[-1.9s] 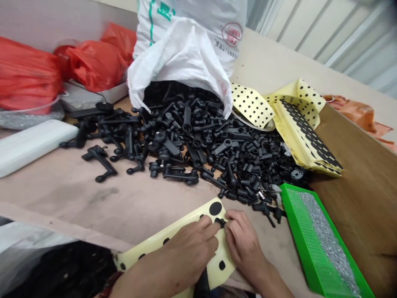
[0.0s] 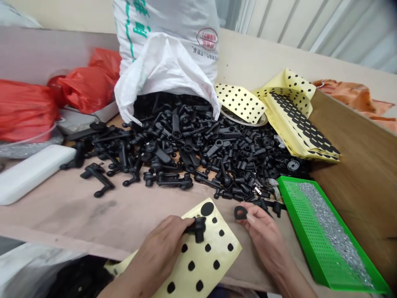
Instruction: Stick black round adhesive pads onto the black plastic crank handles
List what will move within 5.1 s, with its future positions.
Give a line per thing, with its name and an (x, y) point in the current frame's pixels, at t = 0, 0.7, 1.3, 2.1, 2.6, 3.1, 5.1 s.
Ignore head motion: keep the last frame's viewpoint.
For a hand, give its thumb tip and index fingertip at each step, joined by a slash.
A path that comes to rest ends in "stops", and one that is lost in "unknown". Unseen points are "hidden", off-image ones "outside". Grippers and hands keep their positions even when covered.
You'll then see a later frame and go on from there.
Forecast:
black plastic crank handle: (194, 228) (199, 233) (202, 230) (204, 231) (204, 232) (204, 231) hidden
black round adhesive pad: (241, 213) (224, 232) (222, 231) (218, 230) (216, 232) (216, 231) hidden
used yellow backing sheet with small dots: (195, 257) (195, 257) (195, 257) (195, 257) (195, 257) (195, 257) (147, 235)
black round adhesive pad: (207, 209) (207, 209) (207, 209) (207, 209) (207, 209) (207, 209) (257, 203)
left hand: (180, 233)/(195, 223) (188, 234)/(199, 234) (203, 234)/(211, 224) (202, 239)/(217, 220) (214, 230)/(219, 228) (213, 231)/(216, 227) (213, 231)/(225, 222)
right hand: (248, 216)/(249, 222) (231, 233)/(234, 239) (231, 232)/(234, 240) (227, 229)/(229, 239) (224, 232)/(227, 241) (233, 221)/(226, 231) (263, 250)/(248, 236)

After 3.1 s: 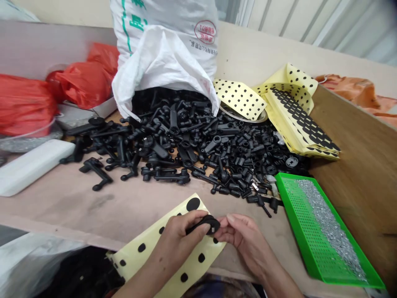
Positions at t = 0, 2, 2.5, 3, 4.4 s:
used yellow backing sheet with small dots: (169, 250) (144, 228) (189, 244) (180, 246) (194, 236)
black round adhesive pad: (193, 204) (253, 198) (250, 206) (240, 211) (248, 207)
left hand: (208, 225)/(212, 221) (209, 226)/(220, 217) (239, 241)/(239, 236) (240, 237)/(237, 234) (249, 233)/(245, 211)
right hand: (228, 215)/(221, 225) (259, 244)/(243, 231) (252, 236)/(245, 228) unknown

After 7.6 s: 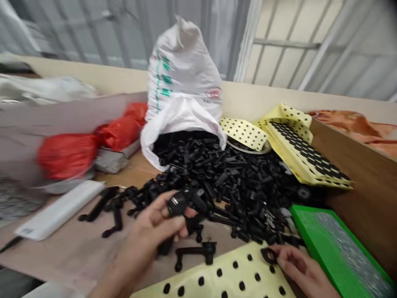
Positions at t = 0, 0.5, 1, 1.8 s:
black round adhesive pad: (269, 255) (269, 274) (261, 269) (257, 269)
black plastic crank handle: (174, 217) (249, 268) (248, 270) (247, 272)
left hand: (187, 215)/(184, 200) (255, 274)/(256, 256) (250, 265)/(261, 261) (252, 264)/(256, 259)
right hand: (281, 258)/(288, 273) (280, 276)/(284, 281) (271, 270)/(276, 277) (268, 273)/(274, 279)

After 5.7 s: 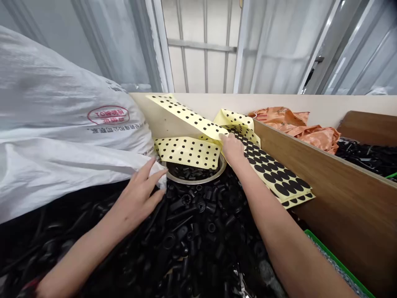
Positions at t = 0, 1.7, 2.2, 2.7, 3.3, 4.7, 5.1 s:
used yellow backing sheet with small dots: (189, 116) (188, 153) stops
full yellow sheet of black round pads: (270, 167) (254, 156) (257, 158) (247, 246) (229, 286) outside outside
right hand: (226, 141)/(219, 138) (275, 194)/(274, 178) (287, 183)/(286, 189) outside outside outside unknown

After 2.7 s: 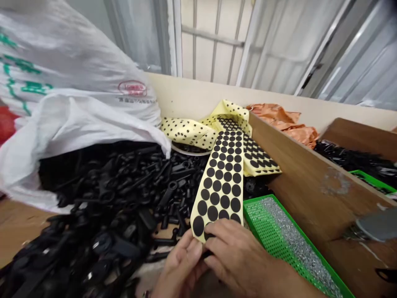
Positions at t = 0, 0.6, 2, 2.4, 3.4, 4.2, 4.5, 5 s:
full yellow sheet of black round pads: (222, 180) (210, 199) (245, 242) (244, 243) (244, 238) stops
black round adhesive pad: (198, 226) (176, 243) outside outside outside outside outside outside
left hand: (202, 242)/(207, 233) (173, 241)/(176, 241) outside/(191, 291) outside outside outside outside outside
right hand: (210, 259)/(207, 264) (238, 280)/(230, 290) (267, 266)/(259, 250) outside outside outside outside outside

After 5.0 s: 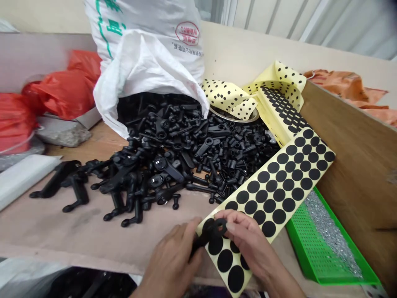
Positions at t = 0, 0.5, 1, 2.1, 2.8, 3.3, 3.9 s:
black plastic crank handle: (201, 238) (192, 217) (203, 230) (199, 238) (199, 232) (180, 250) hidden
black round adhesive pad: (220, 227) (222, 226) (219, 228) (214, 227) (211, 225) (192, 244) hidden
left hand: (194, 247)/(202, 221) (188, 226)/(195, 203) (205, 241)/(221, 218) (207, 232)/(216, 213) (211, 229)/(216, 216) (185, 251)/(193, 234) (174, 287)/(196, 268)
right hand: (228, 226)/(232, 233) (229, 224)/(231, 231) (228, 225)/(233, 233) (222, 225)/(227, 234) (219, 225)/(223, 234) (218, 236)/(221, 245) (224, 242)/(219, 241)

